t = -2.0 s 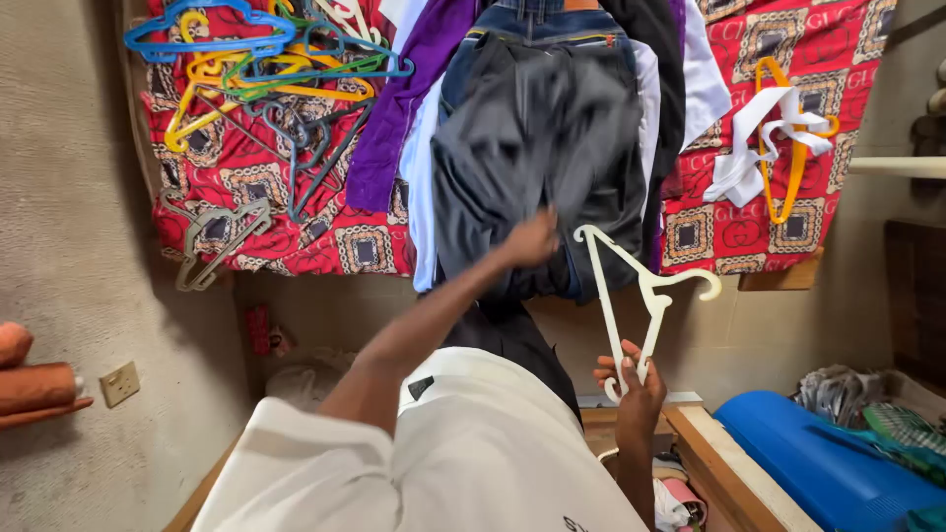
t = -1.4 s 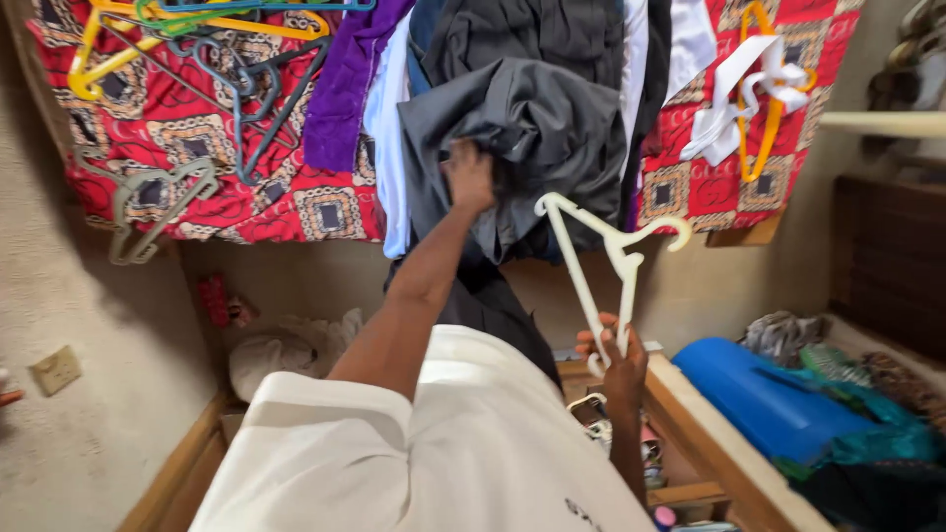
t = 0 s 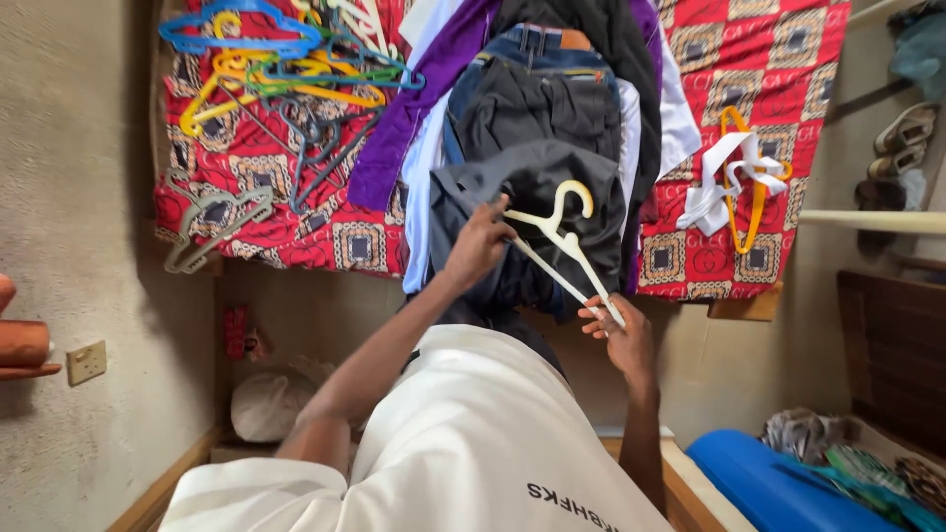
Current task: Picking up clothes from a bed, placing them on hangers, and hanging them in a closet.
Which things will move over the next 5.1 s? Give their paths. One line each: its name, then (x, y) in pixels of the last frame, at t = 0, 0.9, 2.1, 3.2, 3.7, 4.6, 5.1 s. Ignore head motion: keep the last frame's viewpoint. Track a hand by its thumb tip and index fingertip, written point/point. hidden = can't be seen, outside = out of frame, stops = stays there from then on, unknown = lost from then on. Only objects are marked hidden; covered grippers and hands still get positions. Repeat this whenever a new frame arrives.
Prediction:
cream plastic hanger: (563, 254) (620, 250) (545, 69) (537, 142) (580, 131) (624, 80) (566, 96)
dark grey trousers: (525, 222) (488, 284) (468, 241) (507, 279) (525, 290) (553, 246) (542, 225)
left hand: (497, 242)/(511, 235) (512, 225)/(505, 203) (381, 127)/(367, 82) (481, 140)/(484, 92) (585, 233)/(576, 113) (514, 153)/outside (460, 87)/(465, 39)
right hand: (600, 308)/(591, 305) (668, 316)/(654, 307) (695, 217)/(688, 212) (587, 155)/(570, 163) (591, 133)/(597, 129) (718, 110)/(761, 138) (654, 120)/(685, 129)

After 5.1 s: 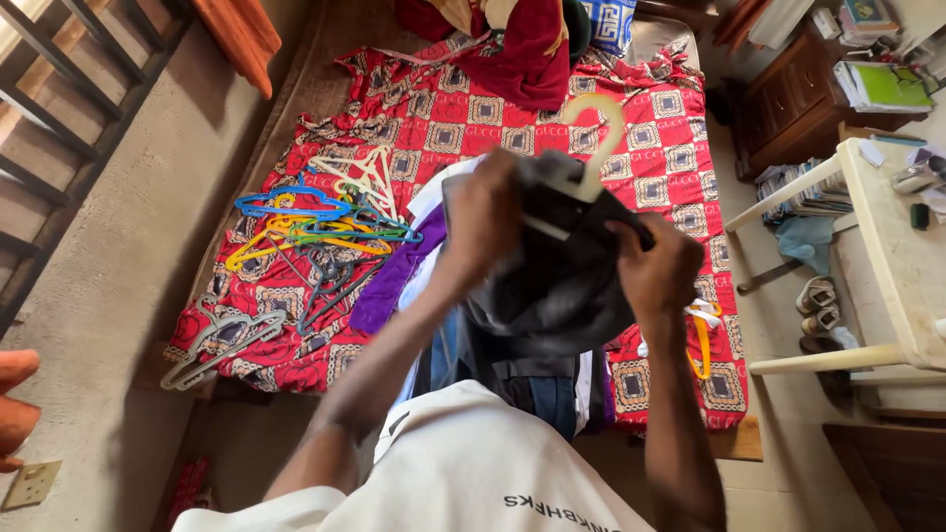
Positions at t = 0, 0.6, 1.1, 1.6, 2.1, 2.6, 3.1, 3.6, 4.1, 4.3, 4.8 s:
cream plastic hanger: (569, 199) (646, 176) (597, 180) (583, 165) (579, 151) (583, 191) (544, 176) (593, 198) (697, 226) (751, 242) outside
dark grey trousers: (554, 273) (556, 223) (539, 247) (535, 236) (537, 242) (554, 266) (506, 242) (532, 263) (574, 255) (623, 261) (735, 326)
left hand: (513, 190)/(519, 168) (536, 165)/(510, 147) (529, 174)/(517, 165) (520, 172)/(505, 159) (500, 178)/(495, 158) (519, 209)/(521, 196) (483, 160)/(463, 168) (530, 169)/(521, 165) (542, 187)/(540, 127) (534, 198)/(526, 167) (586, 240)/(592, 219)
right hand: (618, 216)/(637, 225) (654, 210)/(662, 218) (663, 235)/(665, 230) (610, 242)/(691, 206) (621, 232)/(642, 206) (685, 222)/(707, 203) (669, 254)/(702, 245) (665, 247)/(673, 231) (712, 263)/(721, 255) (769, 280)/(781, 281) (941, 438)/outside

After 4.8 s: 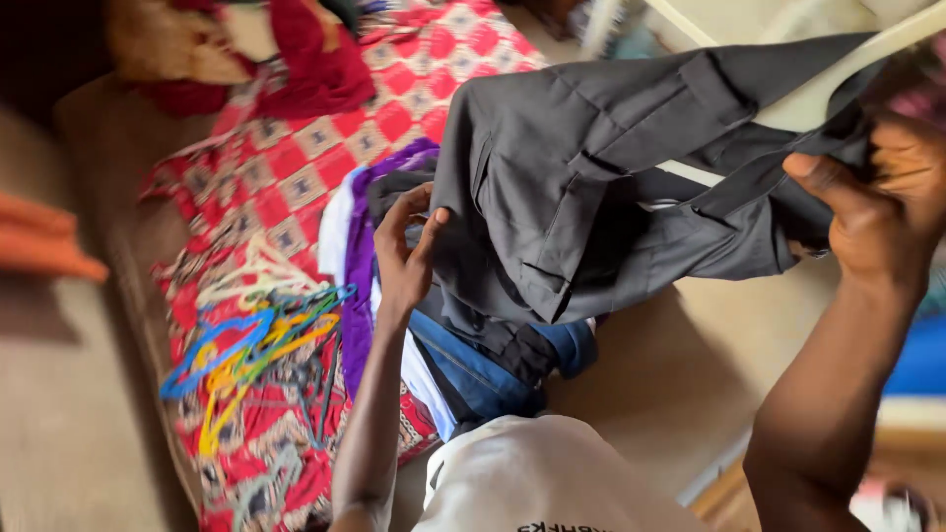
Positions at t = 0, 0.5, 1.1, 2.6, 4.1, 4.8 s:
cream plastic hanger: (776, 126) outside outside outside outside hidden
dark grey trousers: (606, 192) (765, 291) (935, 441) outside outside hidden
left hand: (447, 214)/(438, 191) (606, 257)/(592, 217) outside outside outside unknown
right hand: (789, 162)/(808, 149) outside outside outside outside unknown

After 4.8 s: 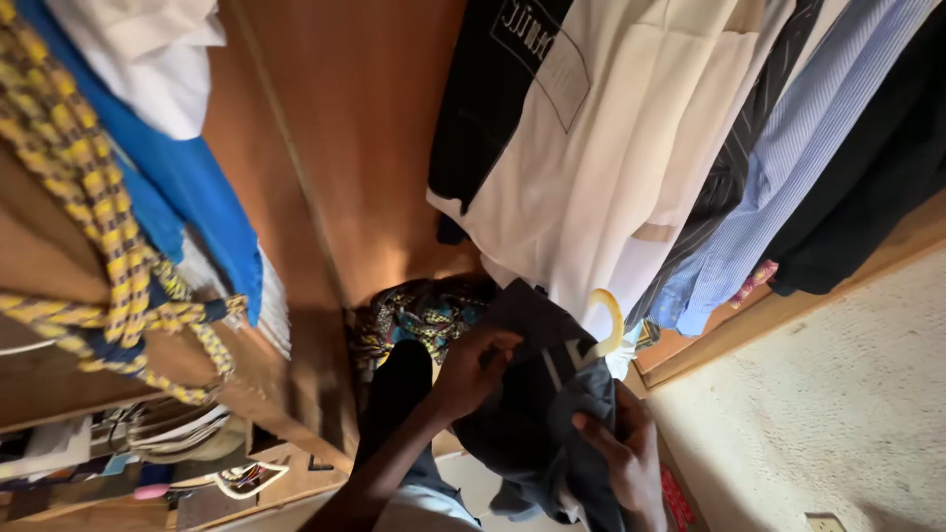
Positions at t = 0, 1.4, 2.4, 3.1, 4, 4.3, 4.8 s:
cream plastic hanger: (576, 359) outside outside outside outside outside outside
dark grey trousers: (540, 406) (538, 22) outside outside outside outside outside
left hand: (505, 358)/(517, 341) outside outside outside outside outside (498, 173)/(490, 148)
right hand: (582, 420)/(586, 396) outside outside outside outside outside (493, 150)/(497, 111)

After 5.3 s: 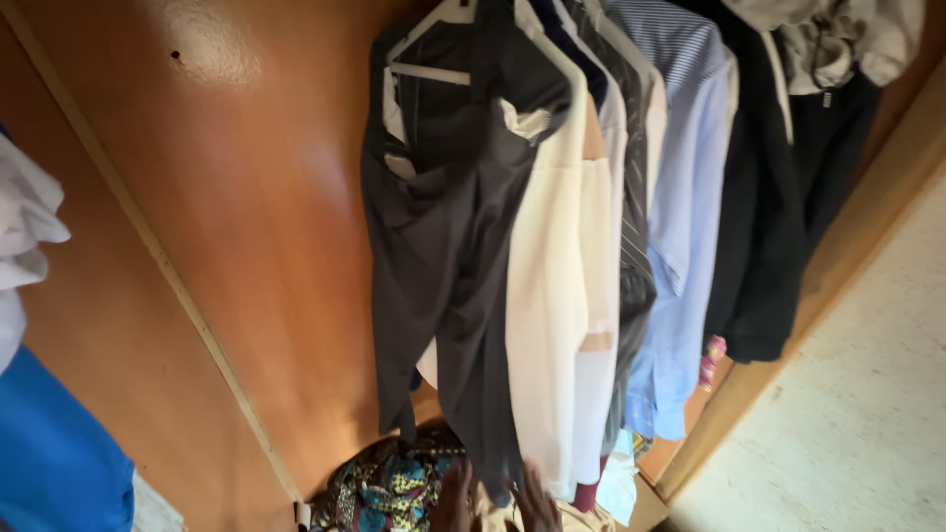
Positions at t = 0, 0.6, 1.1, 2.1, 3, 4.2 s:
left hand: (479, 514)/(466, 480) (535, 492)/(520, 442) outside unknown

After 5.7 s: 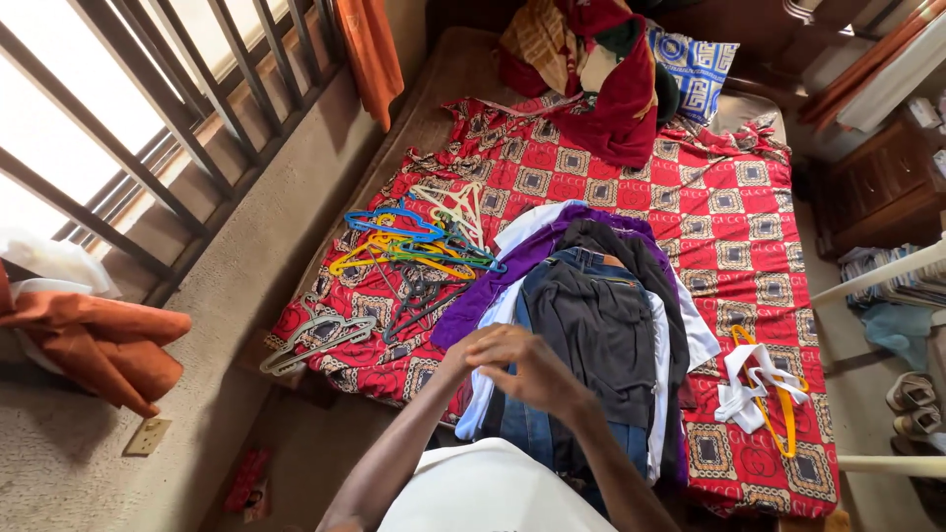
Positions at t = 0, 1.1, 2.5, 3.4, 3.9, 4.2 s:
dark grey plastic hanger: (417, 303) (417, 303) (417, 303) (471, 269) (448, 274) (454, 285)
left hand: (508, 355)/(518, 331) (482, 295)/(483, 281) (506, 289)/(490, 252) (446, 301)/(446, 288) (440, 299)/(441, 291) (454, 311)/(446, 284)
right hand: (477, 377)/(463, 364) (583, 325)/(570, 309) (511, 272)/(479, 260) (442, 283)/(445, 284) (450, 304)/(451, 303) (460, 309)/(458, 313)

